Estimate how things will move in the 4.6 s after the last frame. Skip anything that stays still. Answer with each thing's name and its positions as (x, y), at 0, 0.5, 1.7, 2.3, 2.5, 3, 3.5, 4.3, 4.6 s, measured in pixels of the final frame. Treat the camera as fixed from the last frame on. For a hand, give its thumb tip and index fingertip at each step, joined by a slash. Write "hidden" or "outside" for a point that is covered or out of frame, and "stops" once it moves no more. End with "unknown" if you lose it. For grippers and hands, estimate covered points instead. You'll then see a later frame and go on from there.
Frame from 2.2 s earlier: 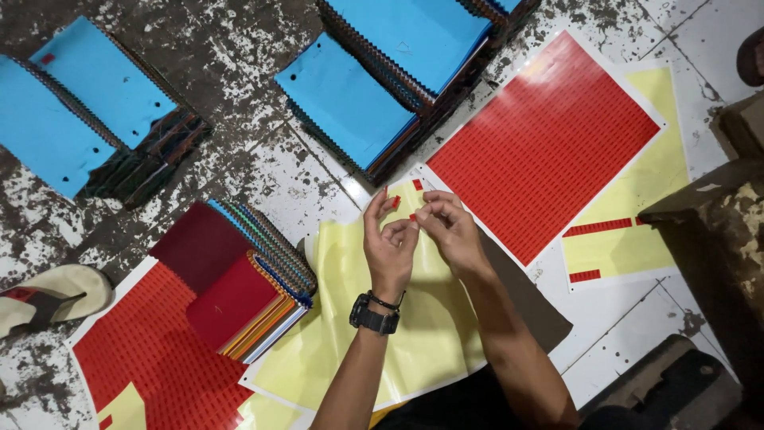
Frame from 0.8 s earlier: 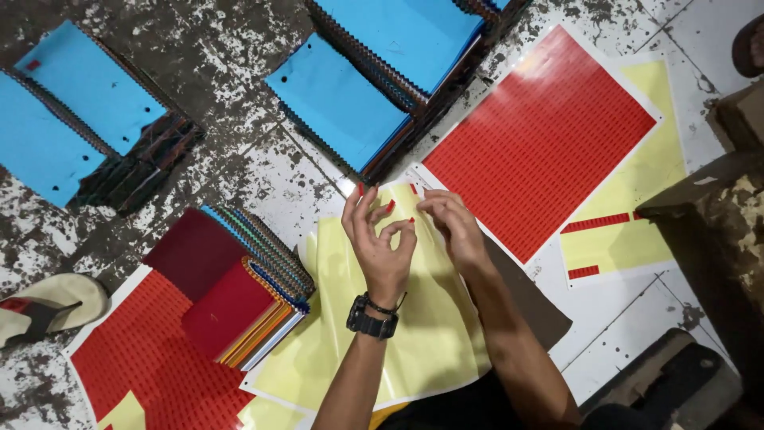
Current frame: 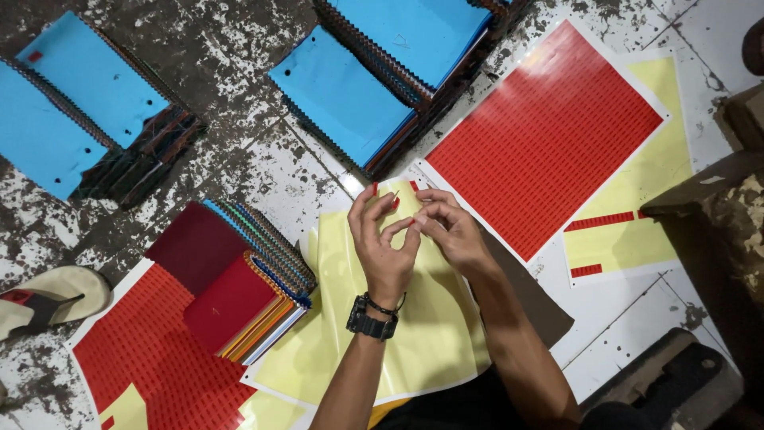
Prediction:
small red sticker: (413, 220) (413, 222) hidden hidden hidden hidden hidden (230, 255) (127, 339)
small red sticker: (395, 203) (394, 201) hidden hidden hidden hidden hidden hidden (60, 344)
small red sticker: (413, 185) (413, 185) (423, 182) (411, 220) (406, 234) (394, 274) (392, 276) (224, 385) outside
small red sticker: hidden hidden hidden (424, 177) (424, 177) (424, 177) (422, 178) (235, 348) outside
left hand: (418, 222)/(390, 195) (417, 224)/(389, 195) (408, 238)/(385, 208) (407, 237)/(381, 206) (407, 234)/(378, 201) (405, 237)/(375, 201) (402, 238)/(374, 203) (240, 250)/(207, 233) (65, 360)/(127, 329)
right hand: (415, 223)/(414, 222) (416, 222)/(415, 223) (421, 192)/(428, 189) (418, 200)/(426, 200) (395, 269)/(403, 261) (422, 210)/(441, 197) (421, 185)/(428, 177) (309, 265)/(318, 250) (169, 301)/(158, 296)

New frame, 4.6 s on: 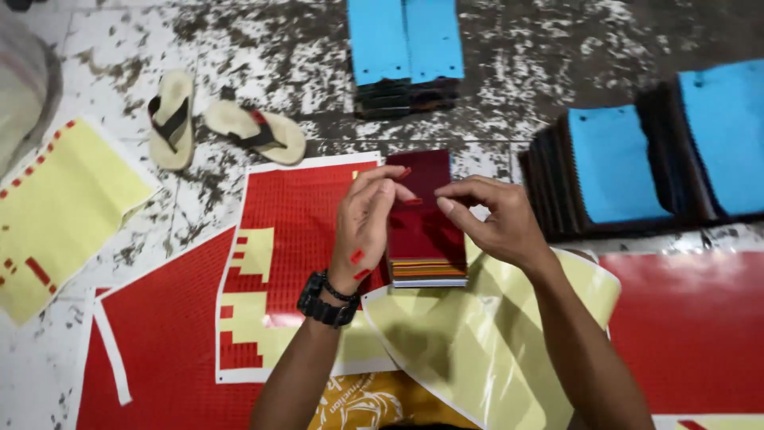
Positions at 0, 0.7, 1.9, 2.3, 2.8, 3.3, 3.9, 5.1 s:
small red sticker: (413, 202) (400, 167) (399, 163) hidden hidden hidden hidden hidden
small red sticker: (405, 172) hidden hidden (385, 180) (400, 161) (400, 161) (397, 157) hidden
small red sticker: hidden hidden (363, 155) (391, 166) hidden hidden hidden (389, 164)
small red sticker: hidden hidden (349, 179) (356, 176) (365, 172) hidden hidden hidden
small red sticker: (362, 274) (366, 233) (353, 219) (352, 221) hidden hidden (350, 207) (349, 205)
small red sticker: (356, 257) hidden (346, 205) (348, 205) (361, 208) (355, 200) (347, 190) (345, 189)
left hand: (388, 184)/(413, 196) (380, 189)/(384, 181) (359, 168)/(359, 143) (374, 173)/(386, 150) (370, 170)/(382, 145) (379, 173)/(394, 165) (361, 165)/(375, 137) (373, 164)/(383, 143)
right hand: (442, 201)/(439, 192) (410, 171)/(405, 173) (409, 154)/(418, 163) (404, 167)/(398, 161) (409, 168)/(406, 168) (411, 174)/(410, 172) (417, 184)/(418, 180) (404, 171)/(398, 167)

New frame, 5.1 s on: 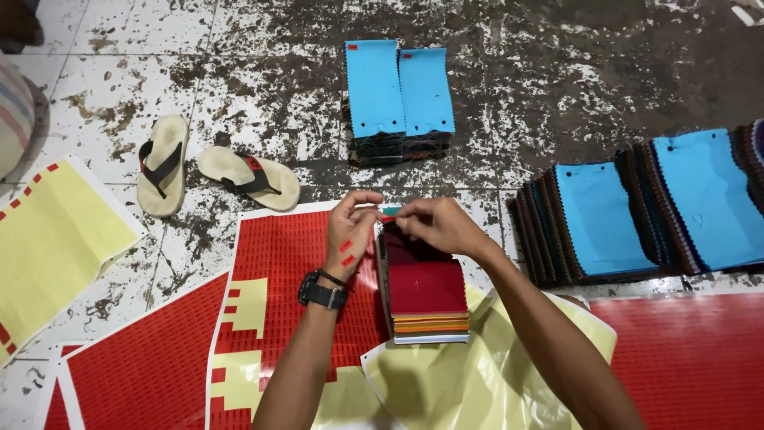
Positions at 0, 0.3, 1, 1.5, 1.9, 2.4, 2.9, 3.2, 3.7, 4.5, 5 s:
small red sticker: hidden (365, 223) hidden hidden hidden hidden (392, 227) (397, 217) (394, 215) (394, 214) hidden
small red sticker: (347, 260) (362, 269) hidden hidden hidden hidden (349, 265) (357, 267) (355, 265) (354, 264) hidden
small red sticker: (345, 246) (360, 255) hidden hidden hidden (365, 265) (346, 249) (354, 252) (352, 251) (349, 250) (377, 237)
left hand: (371, 220)/(382, 200) (375, 222)/(386, 198) (367, 234)/(376, 225) (366, 227)/(383, 220) (378, 226)/(390, 218) (361, 228)/(378, 206) (373, 222)/(382, 195) (370, 218)/(382, 196) (371, 225)/(387, 221) (359, 223)/(371, 206) (377, 206)/(387, 193)
right hand: (403, 227)/(396, 222) (407, 218)/(402, 220) (406, 216)/(404, 219) (403, 222)/(403, 222) (413, 221)/(408, 199) (404, 209)/(415, 215) (401, 227)/(397, 223) (406, 222)/(402, 221) (405, 221)/(404, 220) (408, 210)/(408, 206) (404, 237)/(399, 229)

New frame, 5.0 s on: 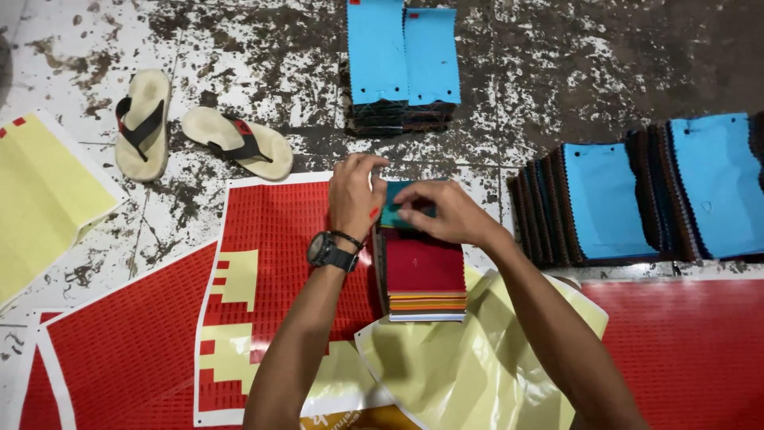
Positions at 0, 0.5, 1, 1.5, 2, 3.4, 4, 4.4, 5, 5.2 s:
small red sticker: hidden hidden hidden hidden (350, 232) hidden (395, 192) (397, 192) (393, 192) hidden
small red sticker: (374, 213) (386, 201) (397, 190) (397, 189) hidden hidden hidden hidden hidden hidden
left hand: (374, 180)/(386, 167) (382, 174)/(390, 158) (364, 198)/(375, 193) (374, 200)/(389, 197) (363, 181)/(371, 168) (379, 155)/(389, 143) (361, 186)/(373, 183) (373, 200)/(389, 196) (361, 199)/(376, 184) (372, 194)/(392, 187)
right hand: (403, 215)/(397, 206) (401, 214)/(396, 209) (406, 193)/(403, 193) (408, 194)/(405, 171) (417, 201)/(418, 204) (399, 214)/(396, 206) (403, 195)/(402, 198) (400, 199)/(403, 201) (414, 187)/(422, 194) (418, 216)/(419, 213)

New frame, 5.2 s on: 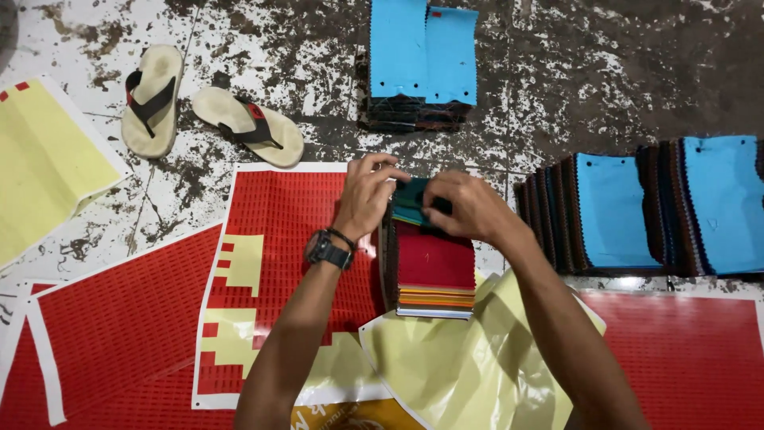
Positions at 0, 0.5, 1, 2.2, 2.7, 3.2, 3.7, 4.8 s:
left hand: (388, 185)/(407, 180) (388, 181)/(400, 190) (395, 191)/(403, 192) (400, 203)/(404, 193) (402, 202)/(405, 193) (384, 192)/(407, 191) (405, 211)/(409, 194) (392, 216)/(400, 207)
right hand: (431, 211)/(432, 208) (432, 204)/(422, 179) (436, 212)/(431, 204) (438, 279)/(432, 255) (448, 265)/(434, 254) (439, 210)/(425, 205) (443, 222)/(428, 227) (531, 232)/(507, 229)

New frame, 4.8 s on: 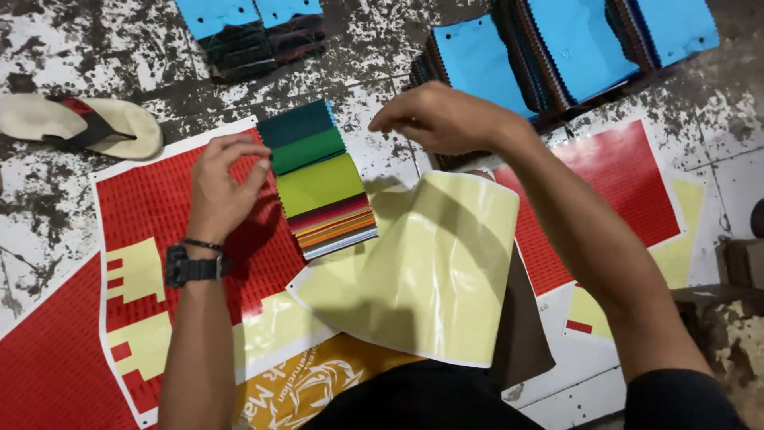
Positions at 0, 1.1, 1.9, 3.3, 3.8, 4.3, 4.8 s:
left hand: (263, 165)/(267, 152) (225, 339)/(201, 314) (212, 341)/(207, 335) (215, 346)/(168, 334) (212, 353)/(158, 342) (201, 355)/(146, 351) (212, 347)/(155, 343)
right hand: (394, 126)/(374, 132) (231, 334)/(227, 306) (250, 338)/(218, 325) (235, 331)/(222, 303) (228, 340)/(225, 330) (224, 337)/(220, 319) (241, 348)/(217, 334)

